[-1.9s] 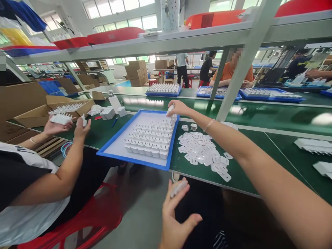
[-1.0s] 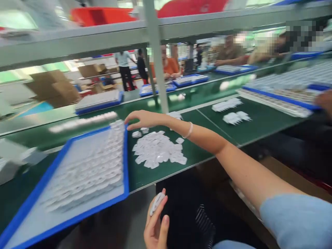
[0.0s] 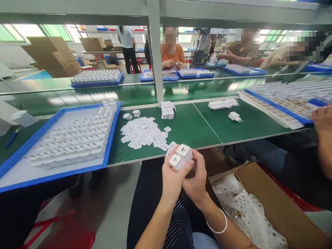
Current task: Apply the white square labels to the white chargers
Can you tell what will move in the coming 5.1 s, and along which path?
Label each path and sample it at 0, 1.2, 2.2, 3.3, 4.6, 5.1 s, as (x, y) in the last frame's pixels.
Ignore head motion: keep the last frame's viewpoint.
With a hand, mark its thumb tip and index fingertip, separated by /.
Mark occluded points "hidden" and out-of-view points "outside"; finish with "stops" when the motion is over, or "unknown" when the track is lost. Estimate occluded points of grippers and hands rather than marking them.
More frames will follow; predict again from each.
pair of white chargers: (180, 157) (164, 193) (165, 193) (167, 195) (173, 203) (171, 193)
small stack of white labels: (171, 148) (155, 177) (155, 176) (157, 176) (163, 181) (161, 175)
white square label: hidden (171, 187) (167, 187) (168, 187) (176, 197) (174, 188)
left hand: (192, 160)/(180, 147) (172, 195)/(170, 177) (170, 195)/(169, 177) (172, 195)/(170, 177) (179, 207)/(179, 188) (176, 198)/(173, 179)
right hand: (176, 167)/(189, 150) (173, 184)/(171, 181) (168, 185)/(165, 183) (167, 188)/(168, 183) (165, 181)/(167, 178) (168, 174)/(166, 172)

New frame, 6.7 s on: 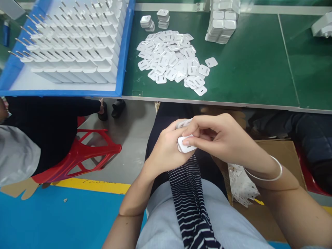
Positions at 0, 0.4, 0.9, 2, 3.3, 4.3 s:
pair of white chargers: (187, 144) (189, 144) (190, 144) (179, 128) (75, 5) hidden
small stack of white labels: (184, 123) (183, 126) (188, 125) (173, 106) (101, 134) (121, 115)
white square label: hidden hidden (199, 145) (188, 122) hidden hidden
white square label: (187, 144) (188, 144) (184, 145) (171, 132) hidden hidden
left hand: (194, 144)/(196, 143) (195, 145)/(199, 142) (199, 148)/(205, 132) (189, 135)/(197, 114) (127, 139)/(108, 124) (136, 124)/(133, 112)
right hand: (186, 141)/(187, 143) (188, 142)/(190, 140) (189, 137)/(190, 129) (187, 132)/(188, 106) (53, 4)/(62, 1) unknown

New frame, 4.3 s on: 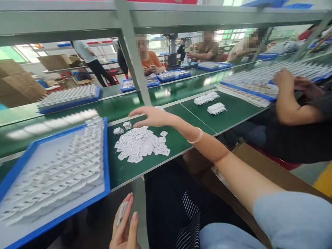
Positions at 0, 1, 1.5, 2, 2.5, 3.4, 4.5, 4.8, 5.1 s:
pair of white chargers: (214, 109) (189, 143) (155, 201) (164, 208) (167, 195) (172, 194) (174, 198) stops
small stack of white labels: (122, 212) (168, 169) (144, 187) (157, 190) (157, 183) (162, 182) (164, 185) stops
white square label: hidden hidden hidden (165, 140) (176, 166) (172, 170) (178, 188) stops
left hand: (137, 211)/(131, 202) (181, 174)/(174, 163) (158, 192)/(152, 179) (180, 205)/(172, 186) (178, 190)/(169, 174) (186, 192)/(173, 176) (184, 197)/(176, 179) stops

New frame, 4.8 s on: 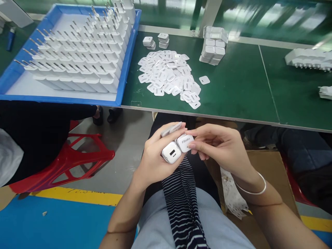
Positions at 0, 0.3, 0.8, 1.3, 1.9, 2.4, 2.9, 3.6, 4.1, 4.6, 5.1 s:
pair of white chargers: (178, 148) (179, 148) (181, 150) (179, 149) (177, 147) (177, 149) (178, 148) (179, 149) (181, 149) (178, 149) (182, 154)
small stack of white labels: (171, 129) (172, 130) (174, 133) (173, 132) (171, 129) (172, 130) (172, 130) (174, 132) (175, 133) (173, 131) (179, 135)
white square label: (186, 142) (187, 143) (187, 144) (185, 144) (191, 143) (187, 144) (185, 143) (186, 143) (187, 144) (184, 144) (190, 151)
left hand: (185, 150)/(190, 132) (184, 150)/(191, 132) (184, 151)/(193, 134) (185, 152)/(191, 135) (186, 149)/(189, 132) (188, 151)/(191, 133) (185, 150)/(188, 133) (185, 150)/(190, 134) (186, 151)/(193, 135) (187, 152)/(191, 136) (190, 160)/(194, 143)
right hand: (188, 149)/(185, 135) (187, 149)/(186, 136) (187, 149)/(204, 135) (188, 150)/(201, 137) (195, 147)/(191, 136) (189, 151)/(189, 138) (188, 151)/(185, 136) (188, 150)/(192, 134) (189, 149)/(198, 137) (186, 148)/(192, 133) (187, 131)/(188, 130)

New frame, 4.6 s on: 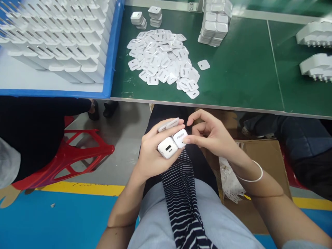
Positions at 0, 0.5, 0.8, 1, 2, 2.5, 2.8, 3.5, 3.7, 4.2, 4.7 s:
pair of white chargers: (174, 144) (179, 149) (175, 144) (179, 146) (175, 149) (176, 149) (177, 149) (179, 150) (179, 149) (179, 150) (177, 146)
small stack of white labels: (169, 124) (175, 128) (173, 125) (173, 129) (178, 128) (178, 128) (179, 129) (178, 132) (176, 133) (183, 130) (179, 128)
white square label: (181, 138) (187, 145) (183, 140) (189, 144) hidden hidden hidden hidden hidden hidden (187, 140)
white square label: hidden (182, 125) (197, 109) (187, 135) (177, 148) (178, 148) (179, 149) (181, 150) (179, 150) (178, 151) (173, 148)
left hand: (184, 146)/(188, 129) (188, 154)/(192, 136) (187, 149)/(188, 131) (190, 150)/(191, 136) (193, 151)/(191, 144) (191, 149)/(192, 144) (190, 149)/(192, 145) (191, 150)/(193, 150) (193, 150)/(193, 146) (195, 153)/(201, 139) (192, 151)/(195, 134)
right hand: (183, 143)/(190, 126) (184, 123)/(185, 123) (198, 113)/(199, 115) (190, 132)/(190, 127) (179, 148)/(177, 144) (180, 146)/(176, 145) (180, 146)/(176, 146) (185, 145)/(179, 149) (185, 147)/(180, 141) (189, 153)/(180, 149) (183, 159)/(176, 156)

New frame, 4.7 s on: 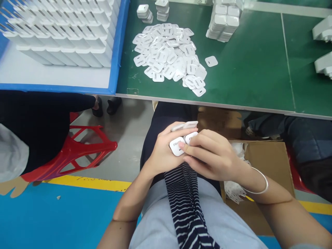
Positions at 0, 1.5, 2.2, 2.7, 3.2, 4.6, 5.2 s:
pair of white chargers: (184, 144) (97, 81) (95, 74) (91, 71) (84, 66) stops
pair of white chargers: (324, 65) (324, 65) (324, 65) outside (310, 61) (177, 141) (164, 131)
small stack of white labels: (184, 126) (77, 145) (42, 77) (96, 80) (154, 82) (173, 121) (161, 118)
white square label: hidden hidden hidden hidden hidden (204, 102) (190, 124)
white square label: hidden hidden hidden hidden hidden (186, 112) (185, 134)
left hand: (197, 150)/(201, 132) (115, 153)/(85, 139) (73, 84)/(68, 71) unknown
right hand: (188, 157)/(181, 154) (87, 96)/(67, 74) (93, 86)/(85, 51) (320, 60)/outside (288, 67)/(321, 61) (207, 102)/(205, 108) (192, 121)/(191, 126)

